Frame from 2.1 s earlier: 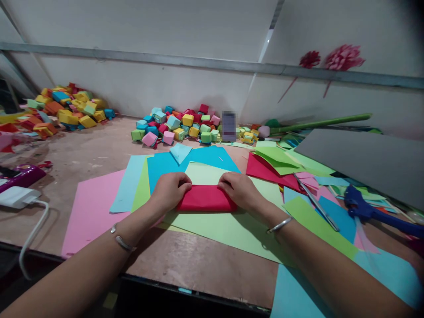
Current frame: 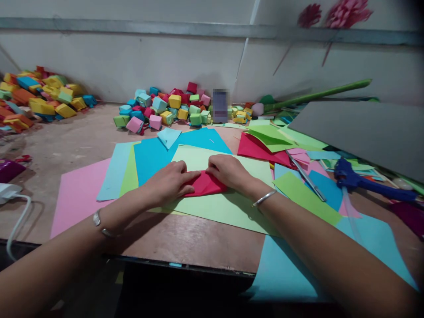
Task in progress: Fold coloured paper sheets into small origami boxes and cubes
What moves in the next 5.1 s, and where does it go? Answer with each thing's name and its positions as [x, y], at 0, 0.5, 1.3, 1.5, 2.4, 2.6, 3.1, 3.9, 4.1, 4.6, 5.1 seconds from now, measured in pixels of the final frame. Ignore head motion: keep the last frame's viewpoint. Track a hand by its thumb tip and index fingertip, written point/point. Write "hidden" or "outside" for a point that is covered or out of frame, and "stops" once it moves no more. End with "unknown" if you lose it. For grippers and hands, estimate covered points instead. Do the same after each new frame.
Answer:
red origami paper: [204, 184] [195, 183] [200, 183] [200, 183] [197, 180] [198, 180] [198, 182] [202, 178] [205, 176] [195, 181] [192, 184]
left hand: [193, 187]/[200, 174] [193, 187]/[194, 174] [193, 187]/[195, 172] [193, 188]/[196, 171] [191, 172]/[188, 176] [191, 172]/[188, 180] [191, 174]/[195, 168] [204, 192]/[212, 196] [205, 191]/[226, 192] [195, 198]/[213, 193] [156, 211]/[158, 213]
right hand: [208, 168]/[211, 171] [200, 189]/[201, 190] [240, 204]/[240, 211] [228, 174]/[224, 170] [214, 171]/[213, 173] [214, 167]/[215, 172] [215, 167]/[212, 172] [215, 168]/[213, 171] [215, 168]/[213, 171] stops

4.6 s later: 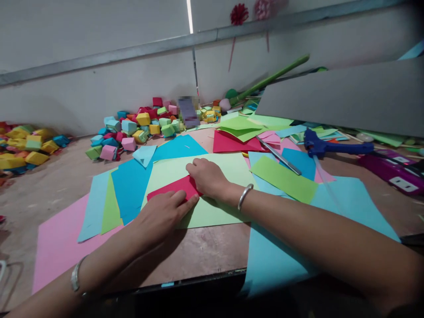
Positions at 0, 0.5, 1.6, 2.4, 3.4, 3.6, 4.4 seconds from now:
red origami paper: [176, 192] [175, 195] [179, 187] [174, 173] [167, 172] [162, 175] [170, 179]
left hand: [179, 209]/[196, 198] [138, 235]/[145, 235] [166, 185]/[175, 184] [141, 186]/[137, 177] [147, 168]/[159, 176] [155, 185]/[156, 167] [162, 191]/[165, 193]
right hand: [196, 173]/[192, 175] [196, 173]/[193, 176] [197, 170]/[196, 174] [198, 159]/[197, 164] [192, 157]/[186, 159] [186, 178]/[173, 176] [183, 195]/[189, 196]

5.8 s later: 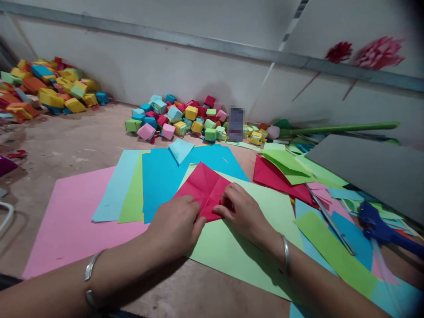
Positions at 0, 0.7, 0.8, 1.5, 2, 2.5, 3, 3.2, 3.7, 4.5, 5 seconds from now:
red origami paper: [205, 194] [206, 195] [206, 194] [207, 197] [202, 188] [216, 191] [217, 191] [216, 190] [214, 188] [215, 188] [217, 188]
left hand: [203, 217]/[193, 224] [209, 220]/[207, 226] [209, 221]/[207, 225] [193, 238]/[187, 237] [216, 232]/[219, 212] [208, 216]/[206, 221] [205, 223]/[209, 233] [205, 223]/[206, 235] [206, 221]/[207, 228] [210, 226]/[215, 222] [213, 226]/[220, 218]
right hand: [215, 207]/[226, 207] [211, 214]/[223, 210] [215, 216]/[229, 209] [230, 212]/[240, 209] [235, 198]/[235, 206] [236, 209]/[228, 210] [225, 204]/[235, 208] [220, 201]/[230, 203] [218, 199]/[228, 199] [217, 197]/[227, 198] [216, 201]/[229, 198]

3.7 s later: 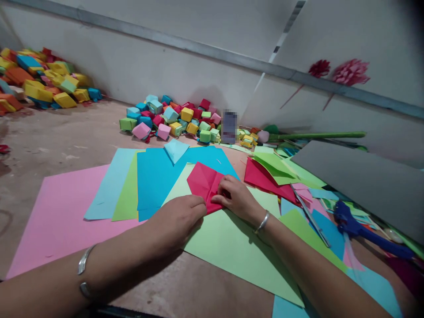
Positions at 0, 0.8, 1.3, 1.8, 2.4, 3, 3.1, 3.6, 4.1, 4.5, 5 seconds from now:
red origami paper: [208, 187] [210, 187] [211, 187] [212, 188] [214, 187] [216, 188] [217, 188] [212, 186] [212, 199] [209, 198] [208, 198]
large pale green paper sheet: [224, 226] [224, 226] [224, 226] [224, 226] [224, 226] [224, 226] [224, 226] [220, 224] [216, 222] stops
left hand: [200, 218]/[201, 225] [204, 223]/[209, 219] [207, 223]/[213, 216] [212, 229]/[212, 218] [208, 230]/[215, 216] [207, 222]/[213, 217] [212, 217]/[216, 208] [197, 206]/[191, 210] [206, 225]/[201, 231] [206, 229]/[200, 235] [207, 231]/[200, 239]
right hand: [212, 198]/[221, 198] [211, 196]/[221, 197] [210, 200]/[222, 197] [228, 204]/[237, 197] [227, 203]/[236, 198] [228, 203]/[237, 198] [227, 203]/[235, 197] [236, 193]/[224, 190] [228, 221]/[227, 220] [218, 207]/[221, 208] [215, 203]/[215, 202]

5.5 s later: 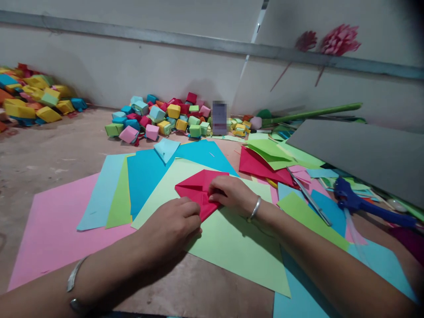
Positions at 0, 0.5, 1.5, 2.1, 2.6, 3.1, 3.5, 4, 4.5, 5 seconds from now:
red origami paper: [202, 193] [203, 190] [205, 187] [207, 191] [206, 189] [195, 196] [192, 200] stops
left hand: [202, 226]/[197, 233] [202, 229]/[211, 222] [219, 227]/[216, 212] [206, 229]/[210, 229] [176, 206]/[194, 205] [192, 251]/[195, 221] [202, 262]/[195, 228] [199, 259]/[195, 233] [199, 254]/[200, 226] [201, 243]/[198, 231]
right hand: [210, 197]/[211, 197] [209, 198]/[220, 195] [222, 202]/[231, 195] [229, 200]/[232, 196] [223, 188]/[216, 187] [215, 215]/[216, 220] [202, 205]/[215, 203] [201, 205]/[212, 203] stops

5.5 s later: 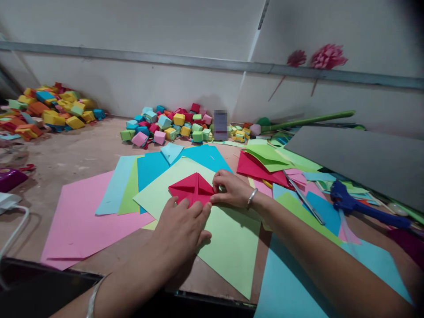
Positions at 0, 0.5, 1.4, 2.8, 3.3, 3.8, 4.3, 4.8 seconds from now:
red origami paper: [195, 193] [196, 193] [198, 188] [192, 183] [195, 187] [194, 196] [192, 187] [202, 181]
left hand: [207, 230]/[208, 208] [192, 233]/[201, 221] [195, 214]/[192, 213] unknown
right hand: [210, 200]/[217, 194] [213, 201]/[217, 195] [206, 199]/[207, 201] [208, 206]/[201, 204] [207, 196]/[205, 196] [202, 207]/[194, 206] [205, 193]/[208, 195] [212, 183]/[215, 190]

